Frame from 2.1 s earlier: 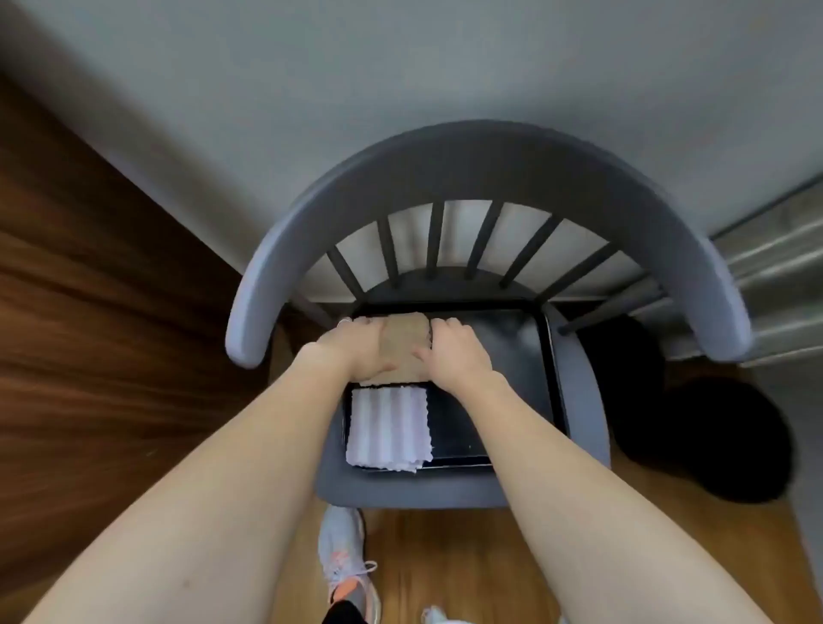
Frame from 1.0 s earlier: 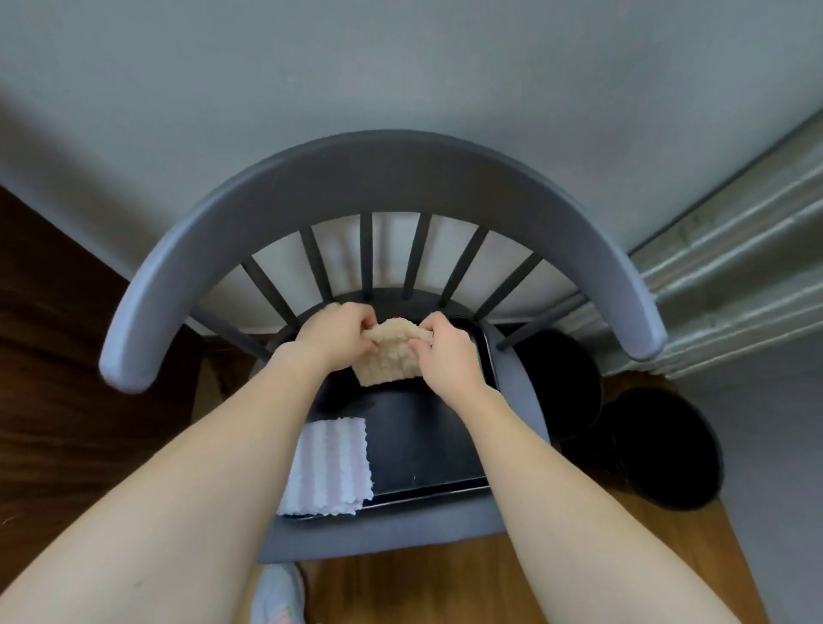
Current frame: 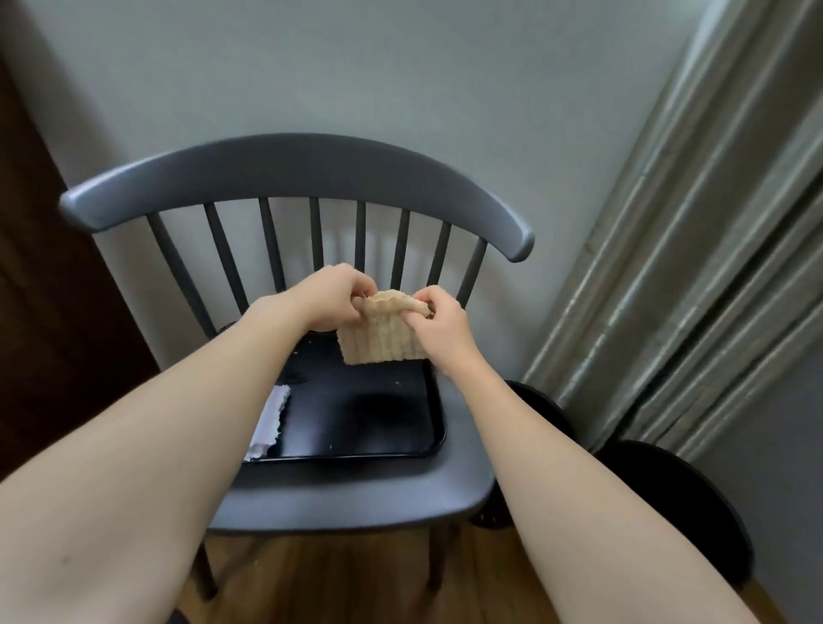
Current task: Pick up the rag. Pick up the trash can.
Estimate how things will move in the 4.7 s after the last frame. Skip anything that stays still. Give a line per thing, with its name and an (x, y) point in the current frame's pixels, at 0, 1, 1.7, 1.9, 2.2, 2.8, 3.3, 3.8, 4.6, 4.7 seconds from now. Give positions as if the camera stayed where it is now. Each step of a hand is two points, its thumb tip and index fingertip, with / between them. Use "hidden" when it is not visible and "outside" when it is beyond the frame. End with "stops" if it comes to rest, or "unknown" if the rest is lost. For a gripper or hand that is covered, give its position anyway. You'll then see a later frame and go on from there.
beige rag: (383, 328) (628, 465) (694, 523) (697, 538) (716, 548) (763, 537) outside outside (472, 193) (453, 188)
black trash can with white smears: (682, 512) (682, 512) (682, 512) (682, 512) (661, 529) (662, 590) (723, 539) (619, 479) (376, 322) (368, 314)
left hand: (357, 317)/(369, 314) (604, 432)/(624, 405) (643, 560)/(651, 510) (658, 570)/(666, 530) (665, 592)/(664, 561) (679, 540)/(694, 544) (747, 461)/(805, 468) (679, 328)/outside (353, 192)/(398, 170) (340, 187)/(384, 167)
right hand: (406, 308)/(408, 310) (650, 426)/(626, 423) (703, 525)/(698, 510) (708, 540)/(705, 525) (721, 548)/(724, 540) (770, 542)/(776, 534) outside outside (471, 197)/(484, 177) (454, 194)/(463, 169)

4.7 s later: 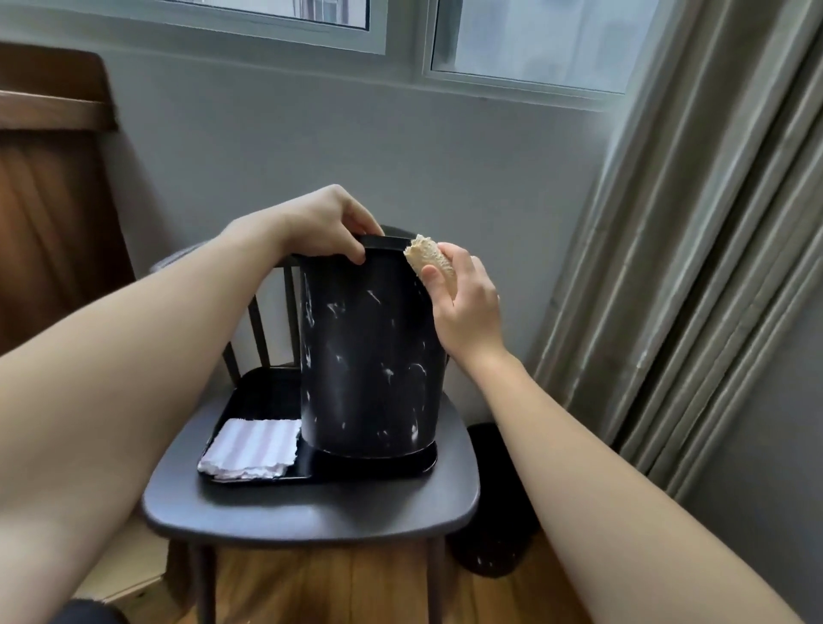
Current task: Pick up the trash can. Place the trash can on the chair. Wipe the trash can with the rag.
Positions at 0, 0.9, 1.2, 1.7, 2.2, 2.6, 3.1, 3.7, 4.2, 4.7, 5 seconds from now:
beige rag: (430, 260) (378, 262) (377, 264) (371, 268) (364, 271) (361, 307) (372, 297) (364, 305) (364, 316) (353, 337) (346, 426)
black trash can with white smears: (372, 351) (361, 346) (364, 347) (363, 347) (361, 345) (361, 345) (363, 345) (359, 344) (356, 336) stops
left hand: (354, 260)/(383, 247) (362, 255)/(375, 244) (356, 257)/(386, 238) (354, 259)/(386, 240) (349, 257)/(377, 241) (358, 261)/(378, 238) (361, 265)/(386, 237) (362, 271)/(389, 237) (352, 265)/(379, 233) (348, 263)/(374, 232) (347, 263)/(371, 230)
right hand: (430, 263)/(436, 247) (382, 267)/(388, 250) (386, 269)/(391, 253) (380, 272)/(387, 257) (371, 276)/(379, 262) (368, 313)/(378, 293) (378, 305)/(383, 278) (370, 312)/(380, 291) (368, 323)/(378, 301) (359, 341)/(369, 321) (351, 425)/(355, 406)

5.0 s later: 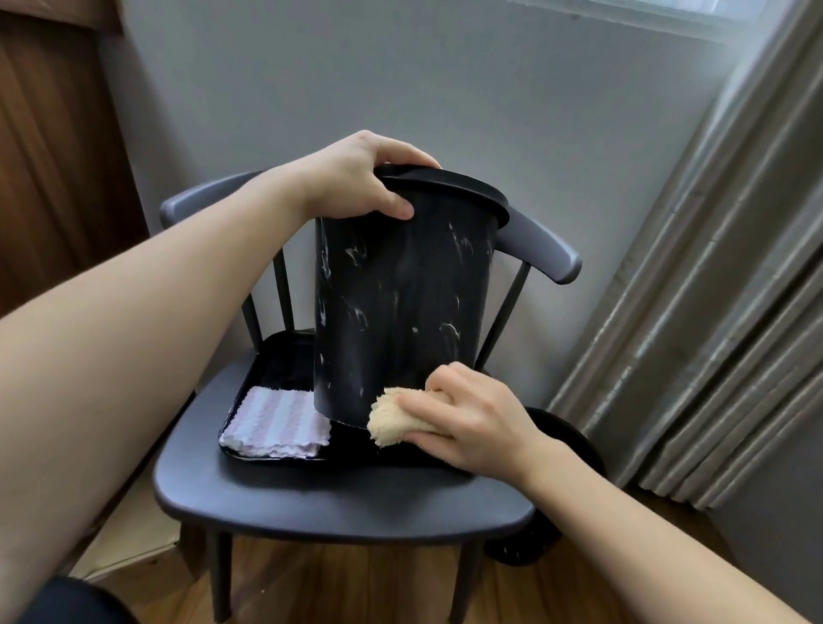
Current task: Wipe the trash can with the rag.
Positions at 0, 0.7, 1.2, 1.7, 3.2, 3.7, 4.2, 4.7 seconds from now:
beige rag: (397, 416) (405, 349) (408, 367) (424, 385) (400, 321) (421, 242) (447, 212) (434, 237)
left hand: (408, 212)/(443, 170) (407, 211)/(441, 170) (408, 213)/(440, 169) (402, 214)/(436, 173) (402, 215)/(441, 168) (398, 220)/(452, 168) stops
right hand: (404, 416)/(408, 392) (419, 350)/(423, 330) (421, 364)/(425, 346) (433, 387)/(438, 364) (413, 323)/(423, 303) (430, 247)/(440, 224) (450, 220)/(462, 202) (439, 245)/(450, 223)

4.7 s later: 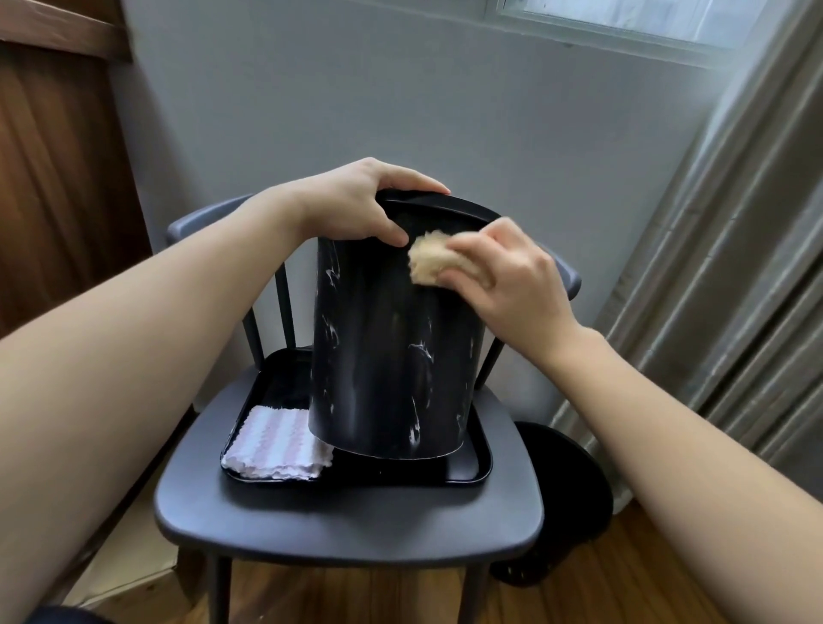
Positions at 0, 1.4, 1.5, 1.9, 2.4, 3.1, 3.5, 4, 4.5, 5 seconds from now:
beige rag: (437, 259) (416, 357) (415, 355) (411, 366) (421, 367) (424, 376) (416, 408) (410, 433) stops
left hand: (400, 241)/(449, 193) (407, 238)/(454, 195) (407, 238)/(453, 193) (405, 236)/(451, 191) (402, 236)/(446, 191) (398, 235)/(441, 190) (396, 234)/(439, 189) (396, 233)/(439, 189) (395, 234)/(440, 190) (387, 234)/(431, 189)
right hand: (443, 266)/(453, 245) (423, 366)/(431, 341) (422, 360)/(430, 337) (421, 373)/(427, 351) (427, 375)/(435, 351) (433, 378)/(441, 356) (426, 412)/(427, 388) (419, 441)/(420, 415) stops

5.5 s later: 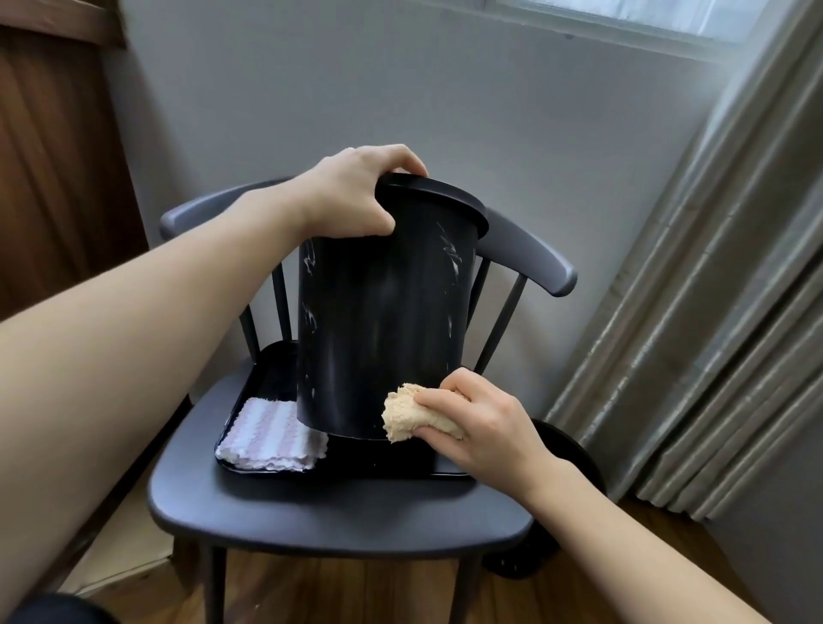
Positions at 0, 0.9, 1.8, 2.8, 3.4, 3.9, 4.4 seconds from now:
beige rag: (411, 413) (418, 307) (456, 237) (446, 248) (433, 238) (441, 287) (432, 296)
black trash can with white smears: (385, 309) (383, 317) (384, 321) (394, 322) stops
left hand: (386, 224)/(424, 181) (397, 244)/(442, 185) (399, 244)/(438, 190) (412, 258)/(468, 183) (411, 260)/(466, 184) stops
right hand: (418, 421)/(422, 394) (425, 319)/(432, 293) (457, 247)/(470, 232) (462, 257)/(465, 234) (448, 244)/(449, 223) (452, 302)/(456, 275) (444, 312)/(451, 285)

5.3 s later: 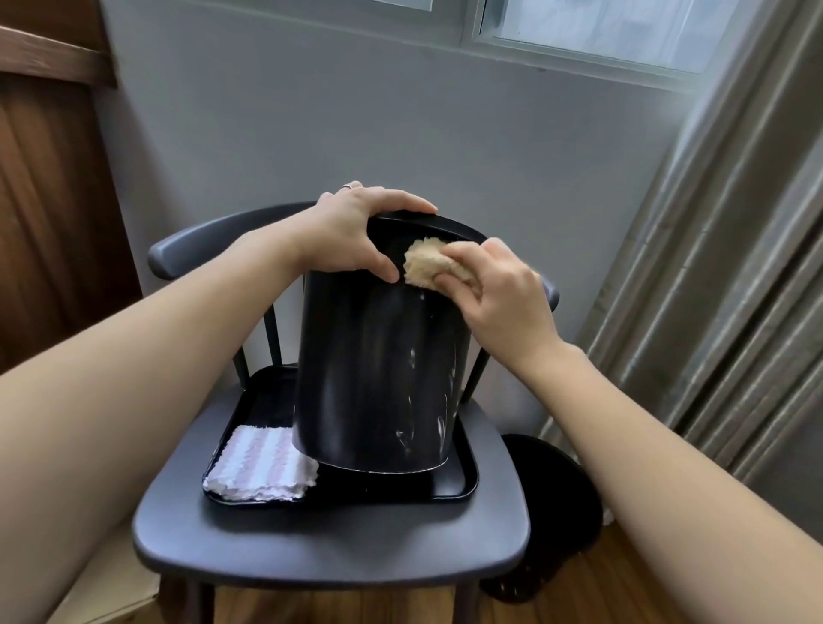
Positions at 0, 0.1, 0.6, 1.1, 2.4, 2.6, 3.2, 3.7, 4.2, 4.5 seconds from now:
beige rag: (431, 264) (425, 271) (417, 277) (402, 319) (401, 378) (398, 407) (394, 462) (392, 463) (408, 446) (415, 438)
left hand: (398, 277)/(438, 203) (396, 278)/(435, 205) (392, 278)/(431, 204) (386, 279)/(425, 206) (386, 275)/(425, 206) (386, 274)/(423, 206) (387, 277)/(426, 208) (380, 274)/(420, 207) (377, 274)/(417, 209) (384, 265)/(427, 202)
right hand: (441, 272)/(447, 248) (433, 284)/(440, 259) (425, 287)/(430, 260) (414, 331)/(418, 305) (408, 390)/(416, 362) (406, 420)/(413, 392) (402, 468)/(402, 445) (403, 466)/(401, 445) (413, 452)/(416, 426) (421, 446)/(424, 418)

